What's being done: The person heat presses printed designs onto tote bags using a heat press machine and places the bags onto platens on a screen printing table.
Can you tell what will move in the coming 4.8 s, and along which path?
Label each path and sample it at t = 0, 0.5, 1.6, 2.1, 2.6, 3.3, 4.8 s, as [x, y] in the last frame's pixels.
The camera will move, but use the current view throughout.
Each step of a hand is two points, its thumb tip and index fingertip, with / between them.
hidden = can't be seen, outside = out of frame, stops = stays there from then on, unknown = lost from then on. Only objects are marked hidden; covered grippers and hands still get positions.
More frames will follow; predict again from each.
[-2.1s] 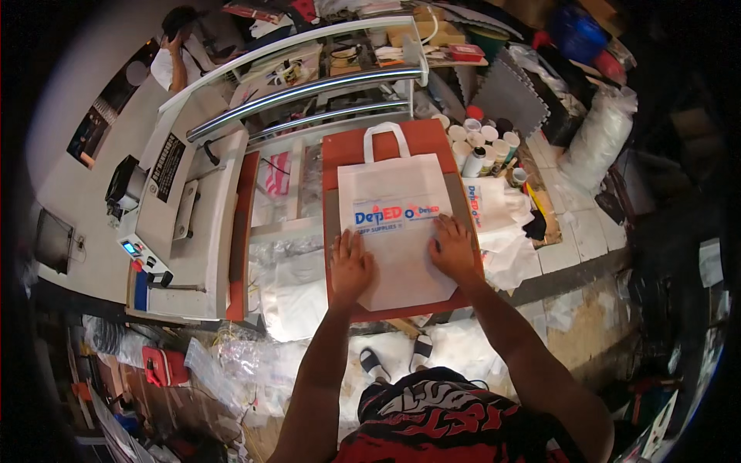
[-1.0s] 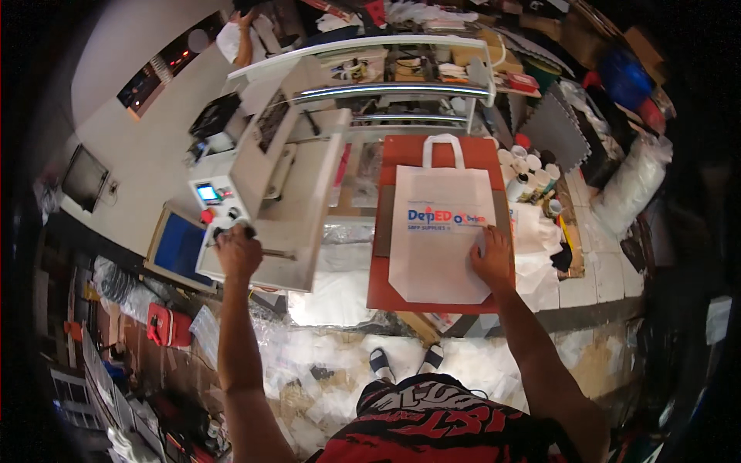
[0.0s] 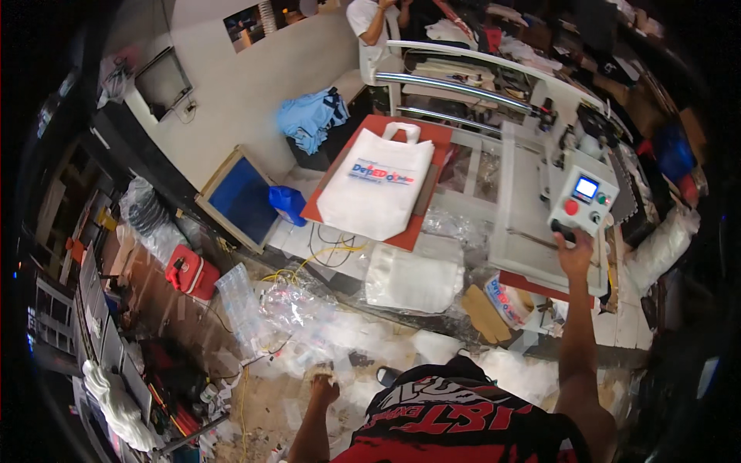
white printed tote bag: [376, 183] [376, 183] [379, 186] [344, 225] outside hidden hidden
left hand: [336, 384]/[330, 377] [317, 393]/[311, 389] [339, 212]/[322, 207] [317, 262]/[313, 257] outside unknown
right hand: [556, 237]/[569, 231] [417, 200]/[422, 193] [428, 300]/[438, 292] [411, 241]/[389, 255] [309, 415]/[311, 414] unknown

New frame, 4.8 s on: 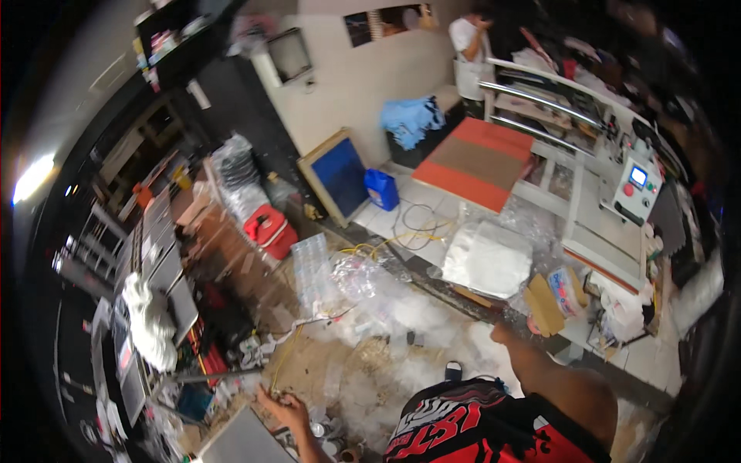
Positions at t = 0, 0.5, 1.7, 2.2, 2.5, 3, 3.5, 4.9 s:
white tote bag: hidden hidden [494, 266] [494, 243] [476, 284] [459, 203] [450, 207] [472, 163]
left hand: [284, 396]/[260, 385] [364, 372]/[353, 356] [339, 295]/[340, 295] [414, 271]/[411, 270] [443, 274]/[442, 279] [408, 199]/[417, 191] [412, 214]/[415, 218] [464, 172]/[468, 159]
right hand: [493, 330]/[496, 332] [513, 345]/[509, 349] [507, 281]/[511, 287] [510, 255]/[511, 257] [496, 305]/[506, 306] [504, 209]/[504, 201] [479, 197]/[482, 188] [482, 172]/[486, 167]

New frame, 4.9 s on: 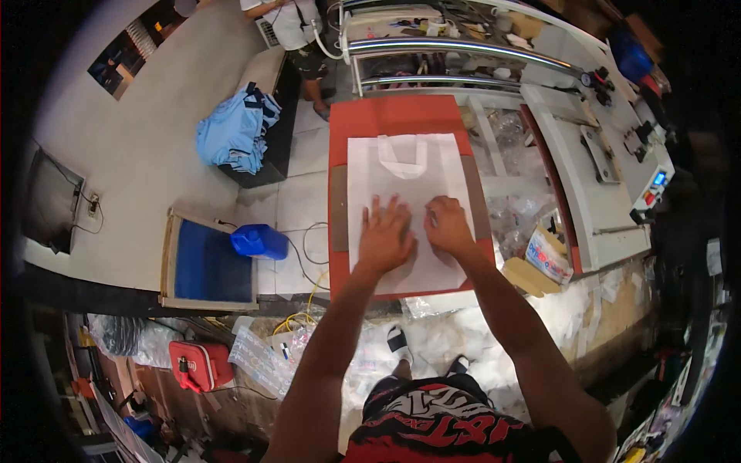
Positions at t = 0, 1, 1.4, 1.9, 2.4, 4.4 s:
left hand: [405, 238]/[398, 209] [428, 241]/[417, 208] [425, 243]/[415, 209] [376, 275]/[368, 255] [358, 270]/[346, 271] [448, 373]/[440, 364]
right hand: [431, 218]/[431, 206] [391, 128]/[400, 126] [417, 176]/[420, 155] [425, 251]/[429, 224] [470, 249]/[478, 248] [551, 276]/[550, 271]

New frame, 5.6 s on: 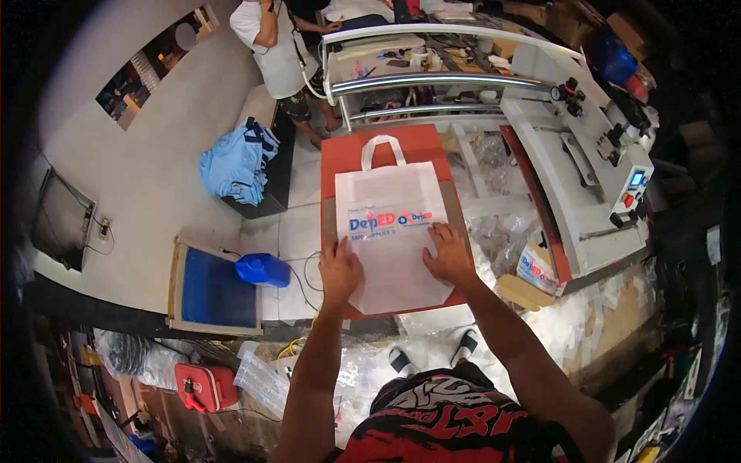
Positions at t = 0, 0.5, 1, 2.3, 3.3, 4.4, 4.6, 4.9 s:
sliding heat press head: [591, 179] [591, 179] [581, 178] [444, 210] [388, 188] stops
left hand: [351, 255]/[345, 240] [353, 259]/[349, 243] [293, 345]/[284, 335] [378, 399]/[375, 397] [414, 405]/[411, 403] [480, 421]/[476, 420] [480, 462]/[476, 462] outside
right hand: [427, 251]/[432, 229] [428, 250]/[434, 229] [603, 216]/[614, 207] [477, 261]/[478, 250] [583, 237]/[585, 225] [516, 328]/[516, 323] [473, 318]/[483, 311] [471, 303]/[482, 299]

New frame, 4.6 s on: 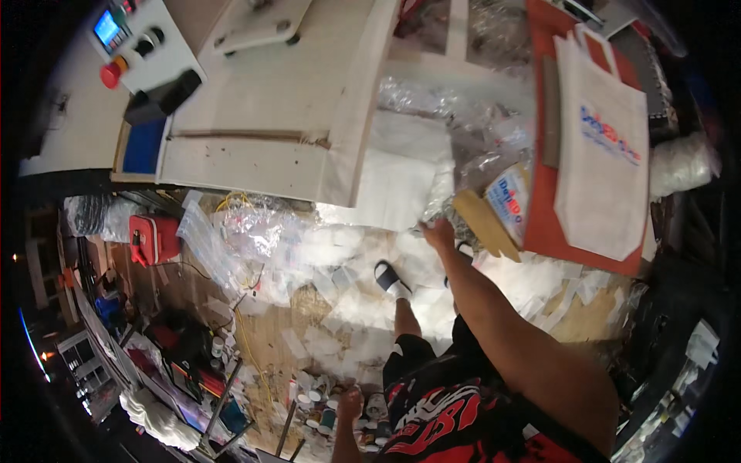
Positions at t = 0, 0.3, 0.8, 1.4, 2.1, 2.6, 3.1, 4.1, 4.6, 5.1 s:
white tote bag: hidden [423, 188] [427, 249] hidden [610, 156] [606, 156] [599, 153] [608, 155] stops
left hand: [356, 396]/[354, 393] [358, 408]/[356, 407] [353, 309]/[347, 298] unknown
right hand: [415, 224]/[433, 221] [424, 204]/[441, 207] [474, 279]/[480, 256] unknown

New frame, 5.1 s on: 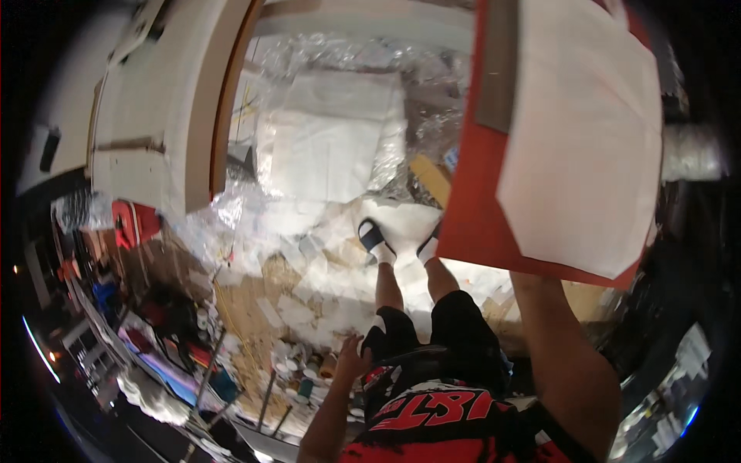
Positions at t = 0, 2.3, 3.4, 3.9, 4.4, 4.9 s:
sliding heat press head: [156, 104] [156, 104] [169, 8] outside outside [648, 72]
left hand: [368, 349]/[362, 336] [539, 57]/[515, 28] [90, 126]/[77, 113] [106, 137]/[102, 136] [232, 308]/[231, 308] [242, 314]/[241, 313]
right hand: [507, 225]/[514, 219] [637, 168]/[653, 147] [633, 287]/[639, 288] [638, 234]/[668, 212] [475, 96]/[520, 71] [670, 213]/[708, 201]

